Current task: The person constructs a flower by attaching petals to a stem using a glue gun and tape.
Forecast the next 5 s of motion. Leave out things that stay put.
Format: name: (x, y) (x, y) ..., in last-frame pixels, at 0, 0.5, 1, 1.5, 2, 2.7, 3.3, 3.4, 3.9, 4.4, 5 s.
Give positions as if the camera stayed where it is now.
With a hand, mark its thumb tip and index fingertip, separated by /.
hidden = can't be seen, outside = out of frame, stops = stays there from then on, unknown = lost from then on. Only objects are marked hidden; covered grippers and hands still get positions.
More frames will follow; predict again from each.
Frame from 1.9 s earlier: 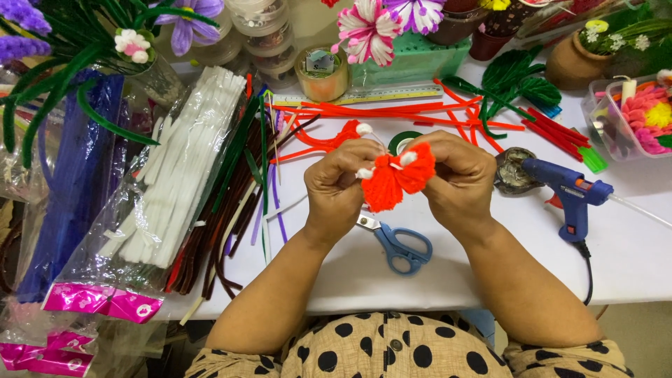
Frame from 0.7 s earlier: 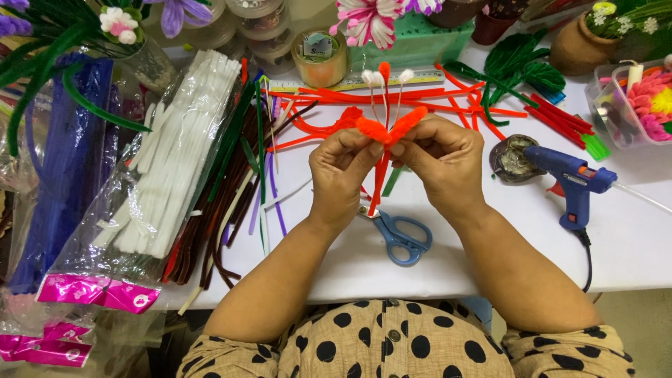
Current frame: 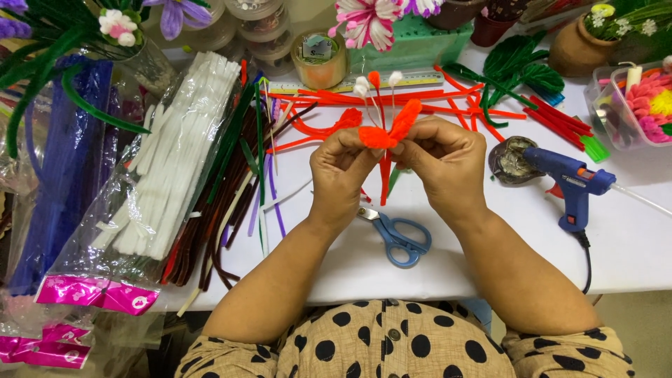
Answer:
orange pipe-cleaner flower with white stamens: (387, 139) (387, 141) (385, 140) (383, 130) (369, 123) (384, 120) (389, 120) (391, 119) (401, 123) (407, 125) (410, 126)
blue hot glue gun: (570, 177) (570, 177) (570, 177) (570, 177) (570, 177) (570, 177) (573, 170) (574, 167) (507, 200) (485, 192) (484, 191)
left hand: (387, 145)/(381, 145) (383, 151)/(376, 150) (381, 150)/(379, 151) (373, 139)/(378, 137) (366, 131)/(375, 126) (374, 128)/(388, 133) (379, 128)/(393, 126) (384, 131)/(395, 124) (393, 139)/(395, 139) (401, 137)/(402, 139) (405, 138)/(407, 138)
right hand: (389, 143)/(396, 140) (384, 155)/(396, 144) (384, 150)/(396, 147) (382, 136)/(398, 138) (385, 144)/(395, 141) (526, 216)/(531, 220) (549, 177)/(560, 176) (552, 177)/(551, 185) (482, 217)/(491, 189) (467, 199)/(474, 203) (465, 199)/(472, 202)

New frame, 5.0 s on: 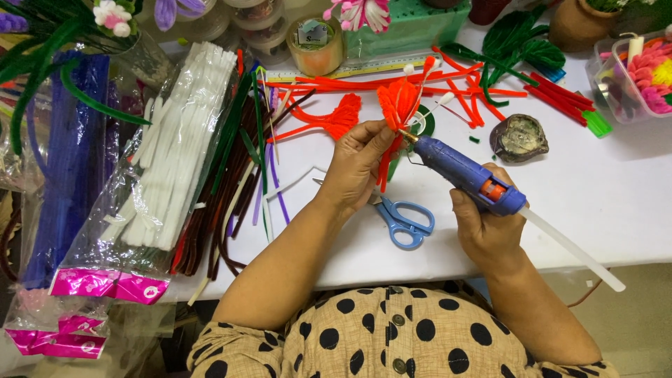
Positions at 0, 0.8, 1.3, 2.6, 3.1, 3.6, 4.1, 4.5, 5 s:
orange pipe-cleaner flower with white stamens: (398, 112) (397, 111) (369, 93) (278, 62) (313, 73) (372, 115) stops
blue hot glue gun: (469, 175) (471, 174) (552, 142) (575, 151) stops
orange pipe-cleaner petal: (340, 121) (340, 121) hidden (331, 128) (371, 130) (415, 120) (399, 127) (398, 128) (416, 120)
left hand: (393, 125)/(396, 125) (391, 126)/(394, 123) (367, 112)/(367, 102) (277, 81)/(281, 72) (313, 89)/(312, 83) (372, 127)/(372, 123) stops
right hand: (456, 185)/(464, 188) (458, 182)/(467, 188) (535, 156)/(543, 148) (336, 153)/(344, 127) (373, 130)/(372, 122) (399, 134)/(403, 117) (387, 133)/(396, 124) (383, 133)/(391, 125) (398, 132)/(405, 116)

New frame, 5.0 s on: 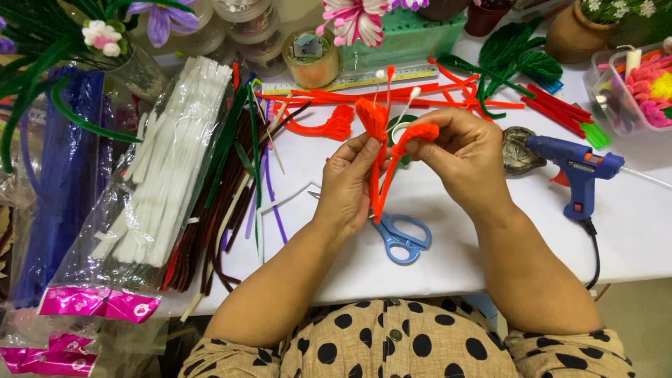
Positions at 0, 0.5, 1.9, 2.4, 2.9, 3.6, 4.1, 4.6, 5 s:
orange pipe-cleaner flower with white stamens: (376, 126) (388, 135) (383, 132) (380, 137) (382, 160) (384, 152) (377, 128) (387, 125) (385, 124)
orange pipe-cleaner petal: (417, 133) (415, 134) (407, 132) (404, 135) (409, 164) (409, 160) hidden hidden hidden
left hand: (376, 139)/(375, 135) (389, 146)/(388, 143) (388, 149)/(380, 139) (387, 148)/(380, 140) (386, 155)/(379, 157) (389, 156)/(381, 163) (393, 148)/(390, 135) (378, 145)/(387, 137) (379, 143)/(385, 137)
right hand: (400, 143)/(407, 128) (400, 139)/(410, 126) (393, 146)/(409, 140) (390, 146)/(400, 143) (394, 160)/(398, 159) (397, 158)/(403, 160) (390, 148)/(393, 150) (401, 133)/(403, 130) (386, 143)/(387, 144)

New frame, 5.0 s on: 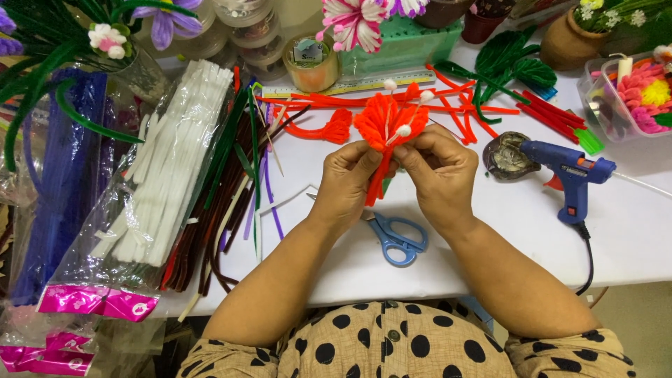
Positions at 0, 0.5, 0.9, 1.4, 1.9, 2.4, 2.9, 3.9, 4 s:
orange pipe-cleaner flower with white stamens: (388, 129) (385, 123) (338, 97) (361, 103) (388, 115) (396, 118) stops
blue hot glue gun: (569, 168) (569, 168) (569, 168) (569, 166) (485, 184) (461, 185) stops
left hand: (382, 147)/(388, 142) (376, 141)/(383, 141) (334, 118)/(341, 113) (357, 126)/(361, 115) (383, 137)/(383, 124) (391, 140)/(392, 128) stops
right hand: (390, 148)/(391, 148) (445, 148)/(435, 151) (589, 219)/(613, 205) (551, 177)/(558, 173) (463, 197)/(466, 188) (454, 195)/(457, 197) (455, 196)/(458, 202) (456, 196)/(458, 195) (456, 196)/(457, 196)

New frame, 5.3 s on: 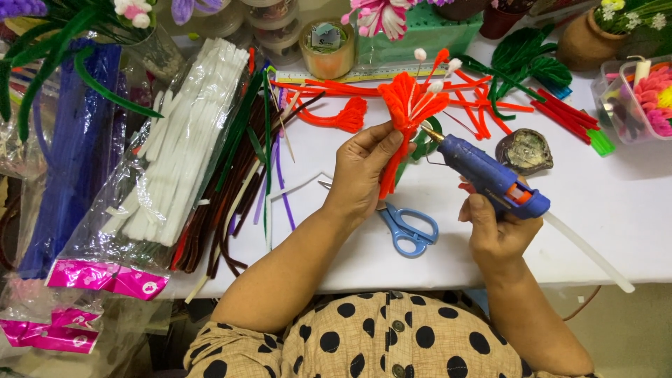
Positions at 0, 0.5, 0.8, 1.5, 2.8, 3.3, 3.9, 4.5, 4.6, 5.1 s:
orange pipe-cleaner flower with white stamens: (410, 108) (412, 110) (413, 110) (412, 109) (288, 67) (294, 68) (368, 101) (390, 113) (388, 113) (395, 115)
blue hot glue gun: (491, 177) (492, 176) (493, 177) (490, 175) (582, 175) stops
orange pipe-cleaner petal: (350, 117) (350, 117) (350, 117) (350, 117) (350, 117) (346, 118) (441, 143) (421, 124) stops
left hand: (402, 133)/(403, 122) (405, 133)/(405, 122) (406, 134)/(407, 123) (403, 133)/(404, 122) (292, 88)/(293, 76) (296, 90)/(296, 83) (364, 121)/(362, 107) (387, 131)/(383, 120) (388, 131)/(382, 118) (393, 134)/(387, 119)
right hand: (471, 189)/(471, 189) (473, 191)/(473, 188) (472, 190)/(471, 189) (471, 189)/(474, 192) (479, 185)/(481, 166) (345, 131)/(351, 123) (419, 157)/(409, 145) (402, 132)/(406, 115) (400, 132)/(406, 115) (404, 130)/(414, 110)

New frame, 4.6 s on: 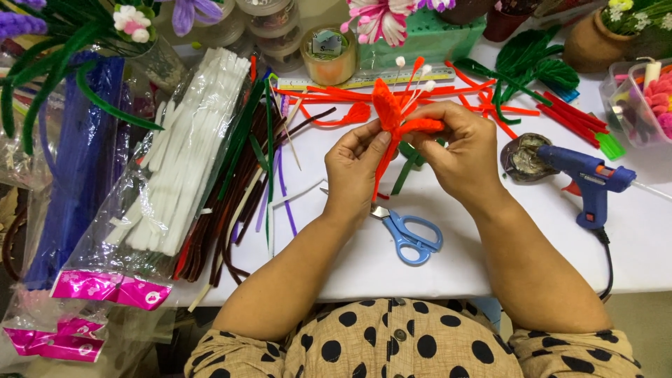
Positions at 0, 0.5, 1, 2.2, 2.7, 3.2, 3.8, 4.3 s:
orange pipe-cleaner flower with white stamens: (391, 113) (397, 116) (403, 118) (408, 129) (410, 149) (335, 85) (313, 69) (353, 83)
orange pipe-cleaner petal: (420, 125) (425, 121) (426, 121) (423, 150) (424, 179) hidden hidden hidden
orange pipe-cleaner petal: (356, 113) (356, 113) (356, 113) (356, 113) (356, 113) (356, 113) (357, 118) (417, 123)
left hand: (390, 131)/(384, 119) (396, 134)/(389, 120) (398, 138)/(393, 128) (393, 150)/(386, 138) (399, 171)/(389, 160) (335, 108)/(334, 113) (307, 95)/(311, 90) (351, 101)/(348, 97)
right hand: (403, 132)/(408, 115) (406, 130)/(416, 110) (408, 131)/(425, 110) (405, 138)/(420, 142) (419, 157)/(420, 166) (410, 115)/(413, 107) (361, 123)/(357, 114) (409, 133)/(397, 118)

